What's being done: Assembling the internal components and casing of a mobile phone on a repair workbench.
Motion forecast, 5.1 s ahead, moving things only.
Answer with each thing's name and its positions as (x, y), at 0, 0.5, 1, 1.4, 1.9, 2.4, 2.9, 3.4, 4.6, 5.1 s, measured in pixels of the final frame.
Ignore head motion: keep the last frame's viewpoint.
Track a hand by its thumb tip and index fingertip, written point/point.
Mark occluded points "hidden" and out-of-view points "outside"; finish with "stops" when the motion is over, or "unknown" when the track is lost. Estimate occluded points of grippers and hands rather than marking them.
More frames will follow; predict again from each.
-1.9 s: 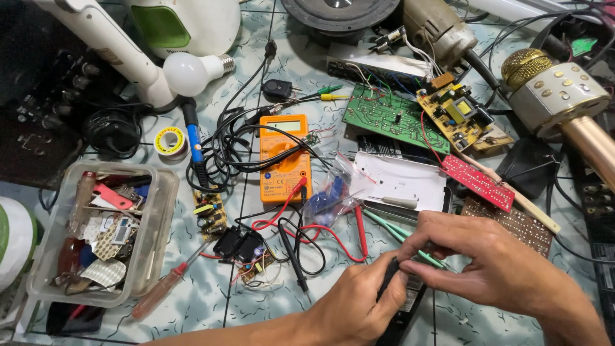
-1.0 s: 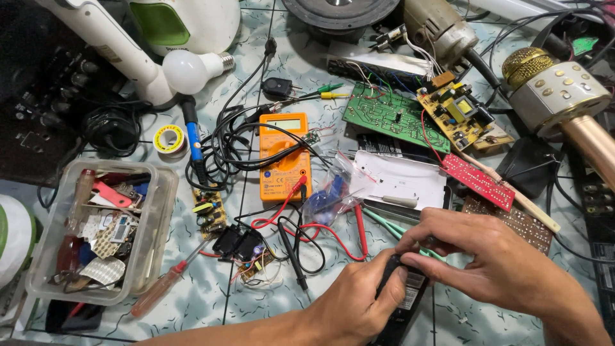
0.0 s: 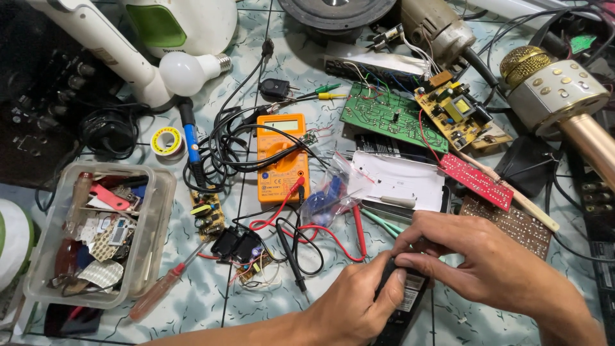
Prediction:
small black precision screwdriver: hidden (444, 219) (424, 260) (416, 258) (417, 258) (415, 259) (417, 261) hidden hidden hidden
left hand: (403, 276)/(403, 275) (400, 267)/(418, 257) (400, 261)/(413, 261) (400, 260)/(415, 265) (402, 260)/(412, 266) (400, 261)/(414, 261) (401, 260)/(414, 262) (410, 270)/(404, 251) (414, 271)/(399, 260) (411, 273)/(403, 260)
right hand: (400, 265)/(396, 259) (443, 232)/(402, 207) (431, 273)/(400, 245) (418, 260)/(392, 242) (418, 263)/(390, 245) (415, 262)/(386, 246) (410, 260)/(385, 247) (415, 264)/(402, 255) (401, 260)/(403, 251) (405, 266)/(410, 260)

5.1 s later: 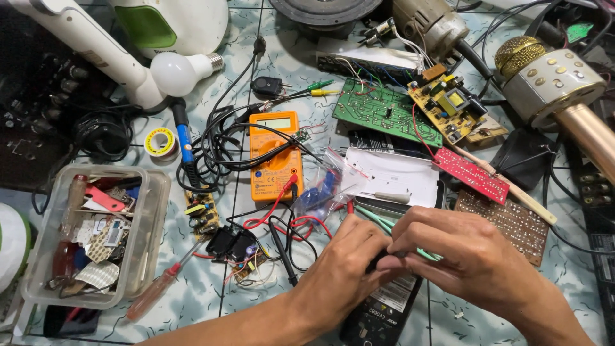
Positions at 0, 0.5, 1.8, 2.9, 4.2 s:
black mobile phone with barcode labels: (384, 300) (386, 303) (392, 311) stops
left hand: (403, 268)/(395, 255) (396, 270)/(390, 251) (372, 265)/(364, 265) (384, 257)/(388, 245) (384, 257)/(386, 247)
right hand: (395, 261)/(401, 255) (381, 264)/(407, 254) (390, 262)/(387, 254) (389, 267)/(390, 255) (388, 270)/(390, 258)

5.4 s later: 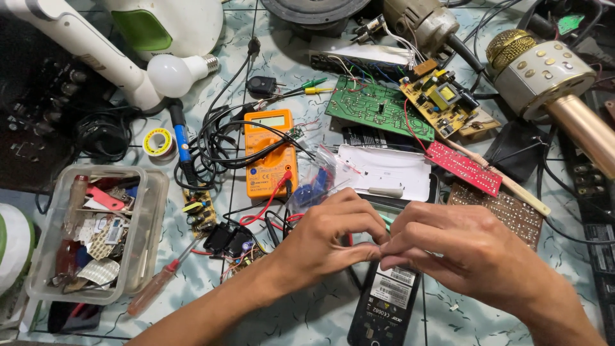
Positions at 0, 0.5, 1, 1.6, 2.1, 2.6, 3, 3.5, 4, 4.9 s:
left hand: (386, 254)/(383, 242) (386, 254)/(389, 234) (371, 241)/(393, 241) (385, 248)/(391, 241) (383, 249)/(392, 247) (371, 249)/(391, 247) (367, 248)/(387, 249) (378, 252)/(385, 252) (372, 249)/(387, 242) (388, 256)/(391, 245)
right hand: (384, 267)/(395, 256) (395, 255)/(394, 252) (389, 262)/(394, 252) (390, 264)/(390, 253) (388, 263)/(394, 251) (386, 265)/(392, 253) (386, 264)/(388, 256) (384, 268)/(388, 256) (384, 268)/(389, 248) (390, 271)/(397, 261)

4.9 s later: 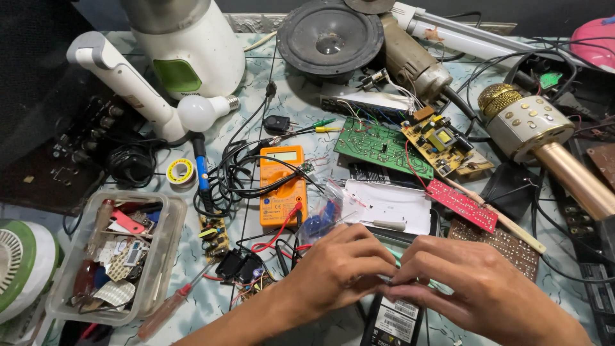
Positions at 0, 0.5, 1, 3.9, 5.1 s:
left hand: (391, 285)/(395, 275) (400, 292)/(397, 280) (381, 286)/(401, 281) (405, 292)/(398, 276) (387, 283)/(391, 286)
right hand: (394, 298)/(401, 289) outside/(436, 342) (374, 344)/outside unknown

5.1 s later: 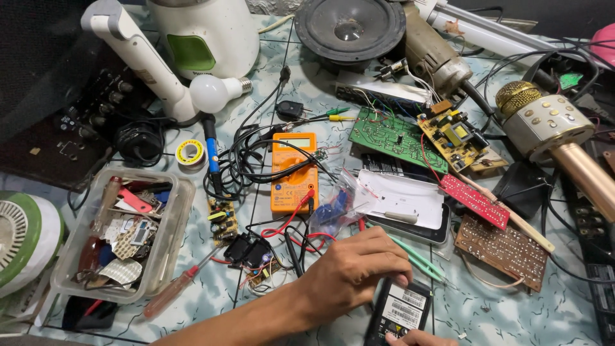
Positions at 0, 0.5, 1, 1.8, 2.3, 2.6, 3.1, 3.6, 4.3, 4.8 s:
small black precision screwdriver: hidden hidden hidden (407, 276) (402, 261) (395, 250) (390, 250) (381, 246) (391, 256) outside
left hand: (403, 274)/(407, 277) (410, 279)/(411, 284) (412, 279)/(420, 277) (415, 282)/(417, 273) (411, 268)/(412, 258) (407, 257)/(408, 248) (403, 259)/(407, 248) (398, 255)/(399, 246) (404, 268)/(404, 256) outside/(276, 343)

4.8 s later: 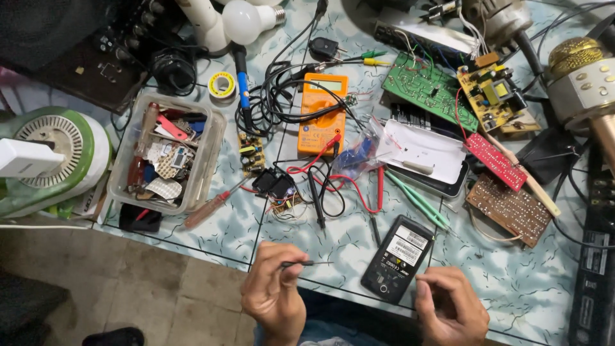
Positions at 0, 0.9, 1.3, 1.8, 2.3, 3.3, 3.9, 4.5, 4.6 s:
small black precision screwdriver: (302, 263) (303, 237) (299, 237) (303, 236) stops
left hand: (295, 261)/(301, 258) (297, 232)/(303, 234) (291, 233)/(297, 232) (299, 233)/(305, 231) stops
right hand: (419, 278)/(416, 279) (438, 277)/(430, 279) (424, 286)/(420, 285) (387, 272)/(388, 265) (381, 270)/(379, 259) (412, 304)/(377, 264) (399, 281)/(376, 263) stops

